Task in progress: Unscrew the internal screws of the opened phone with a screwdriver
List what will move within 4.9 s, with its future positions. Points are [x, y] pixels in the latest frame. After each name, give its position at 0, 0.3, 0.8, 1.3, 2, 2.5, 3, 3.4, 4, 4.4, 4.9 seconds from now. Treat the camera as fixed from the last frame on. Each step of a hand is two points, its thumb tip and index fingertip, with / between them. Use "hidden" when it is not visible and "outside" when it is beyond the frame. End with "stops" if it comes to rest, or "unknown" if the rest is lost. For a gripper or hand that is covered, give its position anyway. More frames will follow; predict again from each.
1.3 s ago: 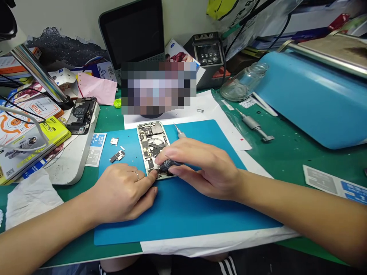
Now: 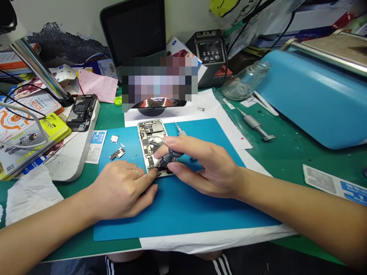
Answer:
dark gray screwdriver: [166, 160] [166, 159] [166, 159] [166, 160] [166, 159] [166, 160] [172, 162] [180, 158] [174, 161] [161, 162] [158, 158]
left hand: [156, 186]/[156, 176] [158, 188]/[159, 176] [158, 185]/[157, 176] [157, 188]/[158, 176] [157, 188]/[159, 175] [157, 187]/[159, 174] [156, 188]/[158, 174] [157, 189]/[158, 173] [164, 213]/[168, 197] [166, 223]/[164, 209] [166, 222]/[161, 207]
right hand: [173, 167]/[162, 143] [170, 167]/[160, 144] [170, 167]/[161, 144] [171, 167]/[162, 143] [169, 167]/[158, 148] [170, 167]/[160, 149] [173, 170]/[167, 152] [177, 166]/[190, 146] [174, 169]/[183, 144] [166, 166]/[157, 162] [164, 164]/[155, 160]

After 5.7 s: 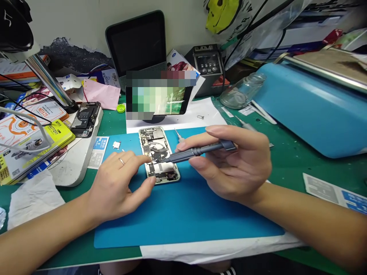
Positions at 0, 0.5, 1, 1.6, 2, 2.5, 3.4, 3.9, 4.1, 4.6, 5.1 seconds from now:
dark gray screwdriver: [192, 153] [186, 158] [185, 161] [182, 160] [183, 161] [186, 160] [184, 158] [185, 157] [186, 157] [186, 158] [183, 162]
left hand: [151, 176]/[151, 164] [151, 173]/[154, 169] [152, 175]/[151, 173] [153, 177]/[151, 175] [154, 177]/[152, 176] [152, 176]/[153, 170] [152, 174]/[154, 174] [153, 177]/[154, 170] [152, 175]/[154, 171] stops
right hand: [192, 160]/[213, 131] [185, 166]/[205, 140] [183, 169]/[204, 139] [183, 168]/[197, 143] [182, 169]/[197, 143] [184, 167]/[202, 142] [180, 172]/[197, 140] [180, 168]/[202, 136] [181, 167]/[203, 136] [181, 167]/[198, 136] [177, 173]/[192, 141]

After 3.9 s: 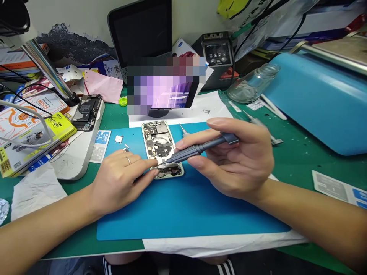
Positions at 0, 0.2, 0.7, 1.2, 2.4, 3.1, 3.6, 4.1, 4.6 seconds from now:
dark gray screwdriver: [193, 150] [194, 150] [193, 150] [190, 154] [194, 150] [193, 142] [181, 141] [173, 148] [164, 152]
left hand: [156, 171]/[157, 164] [155, 169]/[157, 165] [155, 170]/[157, 167] [155, 170]/[157, 168] [155, 169]/[156, 162] [165, 198]/[166, 187] [168, 210]/[169, 182] [168, 206]/[165, 178] [168, 203]/[162, 176]
right hand: [186, 162]/[215, 125] [187, 161]/[217, 125] [186, 161]/[211, 125] [183, 167]/[204, 131] [185, 163]/[214, 129] [188, 152]/[227, 112] [172, 153]/[196, 110] [166, 160]/[186, 125] [161, 163]/[169, 134]

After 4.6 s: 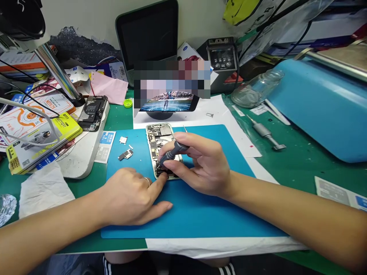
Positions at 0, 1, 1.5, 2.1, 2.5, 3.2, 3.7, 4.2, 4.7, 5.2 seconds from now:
dark gray screwdriver: [170, 154] [168, 154] [164, 160] [163, 160] [163, 161] [162, 160] [162, 162] [161, 165] [162, 164] [162, 162]
silver screwdriver: [194, 138] [194, 138] [194, 138] [194, 138] [200, 139] [211, 141] stops
left hand: [172, 204]/[165, 177] [171, 203]/[165, 179] [172, 202]/[161, 184] [171, 202]/[164, 180] [171, 201]/[161, 183] [171, 201]/[163, 181] [171, 202]/[161, 183] [170, 202]/[159, 186] [171, 201]/[156, 191] [170, 201]/[163, 181]
right hand: [166, 165]/[176, 137] [165, 165]/[173, 139] [166, 170]/[165, 148] [167, 166]/[163, 147] [167, 168]/[160, 149] [169, 166]/[158, 151] [167, 169]/[158, 156] [167, 174]/[156, 163] [168, 176]/[156, 160] [167, 166]/[159, 156]

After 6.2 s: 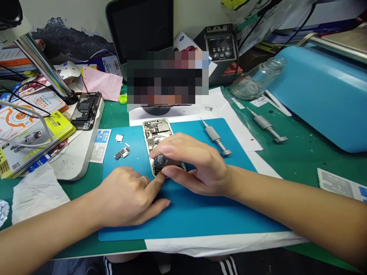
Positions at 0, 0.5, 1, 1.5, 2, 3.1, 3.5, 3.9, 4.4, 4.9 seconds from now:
dark gray screwdriver: [160, 161] [159, 160] [160, 161] [207, 129] [194, 144] [201, 146] stops
silver screwdriver: [214, 136] [214, 136] [214, 136] hidden hidden [215, 142] [213, 137] [202, 150] [170, 173] [169, 185]
left hand: [169, 200]/[157, 186] [169, 201]/[160, 180] [168, 201]/[153, 192] [168, 201]/[165, 174] [169, 201]/[166, 174] [169, 201]/[165, 173] [168, 202]/[165, 174] [168, 202]/[164, 174] [169, 202]/[148, 203] [182, 226]/[148, 213]
right hand: [165, 171]/[156, 154] [164, 167]/[154, 156] [163, 166]/[152, 152] [194, 125]/[180, 109] [184, 138]/[174, 129] [205, 126]/[204, 129] [208, 119]/[204, 128] [199, 143]/[180, 147] [179, 173]/[161, 163] [173, 193]/[153, 177]

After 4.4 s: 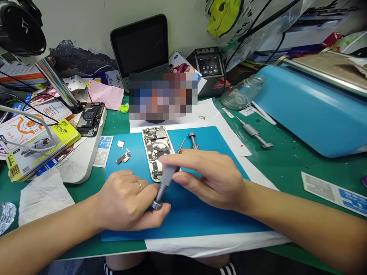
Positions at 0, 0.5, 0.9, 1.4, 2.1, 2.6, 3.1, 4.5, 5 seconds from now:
silver screwdriver: [168, 174] [167, 185] [180, 190] [165, 184] [161, 180] [169, 170] [195, 138] [189, 150] [188, 151]
left hand: [167, 201]/[148, 204] [179, 223]/[148, 213] [175, 239]/[157, 219] [173, 233]/[157, 217] [172, 230]/[157, 217] [165, 208]/[155, 207] [150, 167]/[151, 159] [153, 170]/[156, 168] [153, 169]/[154, 168]
right hand: [175, 174]/[160, 165] [171, 193]/[153, 179] [167, 195]/[155, 177] [163, 185]/[154, 182] [160, 183]/[152, 178] [165, 175]/[159, 168] [195, 135]/[198, 110] [188, 148]/[187, 118] [187, 149]/[187, 120]

